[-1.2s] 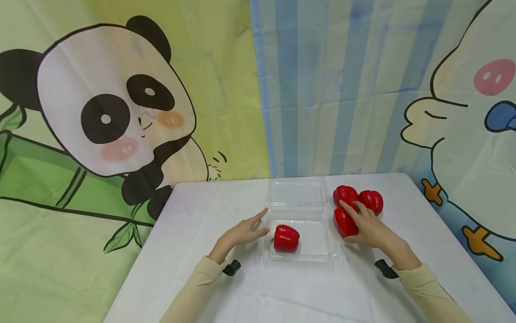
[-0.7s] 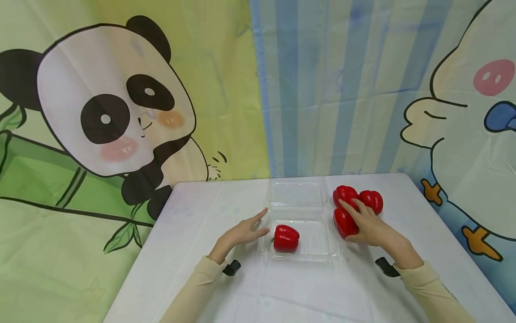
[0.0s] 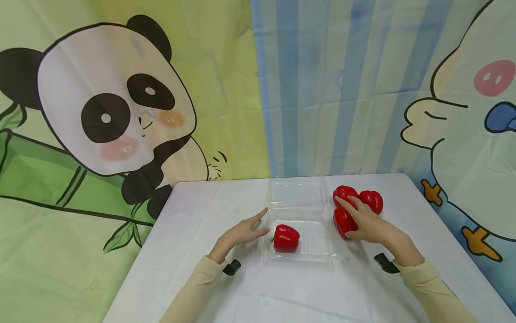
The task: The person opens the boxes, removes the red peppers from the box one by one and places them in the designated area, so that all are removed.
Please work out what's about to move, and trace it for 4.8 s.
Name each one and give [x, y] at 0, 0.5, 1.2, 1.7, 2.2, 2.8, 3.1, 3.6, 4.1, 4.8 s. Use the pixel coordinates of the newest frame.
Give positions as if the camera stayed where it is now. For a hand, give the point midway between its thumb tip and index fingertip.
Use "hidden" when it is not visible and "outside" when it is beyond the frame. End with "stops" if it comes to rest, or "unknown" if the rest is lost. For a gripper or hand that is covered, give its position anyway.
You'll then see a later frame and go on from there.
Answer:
right hand: [341, 219] [332, 221] [318, 225] [308, 228] [300, 236] [290, 241] [287, 241] stops

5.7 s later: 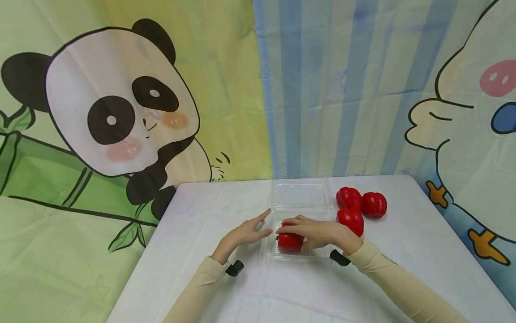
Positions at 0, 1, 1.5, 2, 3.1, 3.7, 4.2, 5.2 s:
red bell pepper: [291, 239] [297, 231] [303, 227] [310, 224] [327, 219] [335, 219] [343, 221] [361, 222]
right hand: [289, 243] [295, 236] [300, 233] [308, 229] [327, 224] [336, 226] [342, 226] [358, 227]

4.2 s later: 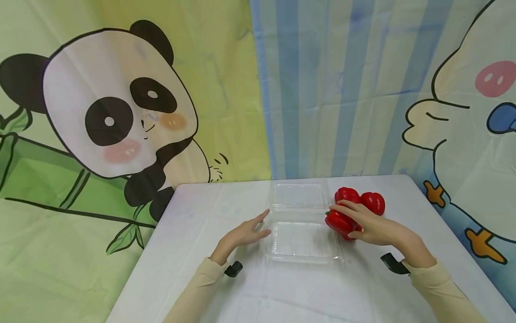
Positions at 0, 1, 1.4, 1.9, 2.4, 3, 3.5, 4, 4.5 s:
red bell pepper: [341, 221] [360, 222] [367, 221] [377, 222] stops
right hand: [340, 226] [357, 227] [364, 227] [374, 227] [377, 229] [374, 231] [370, 230] [371, 228] [373, 225]

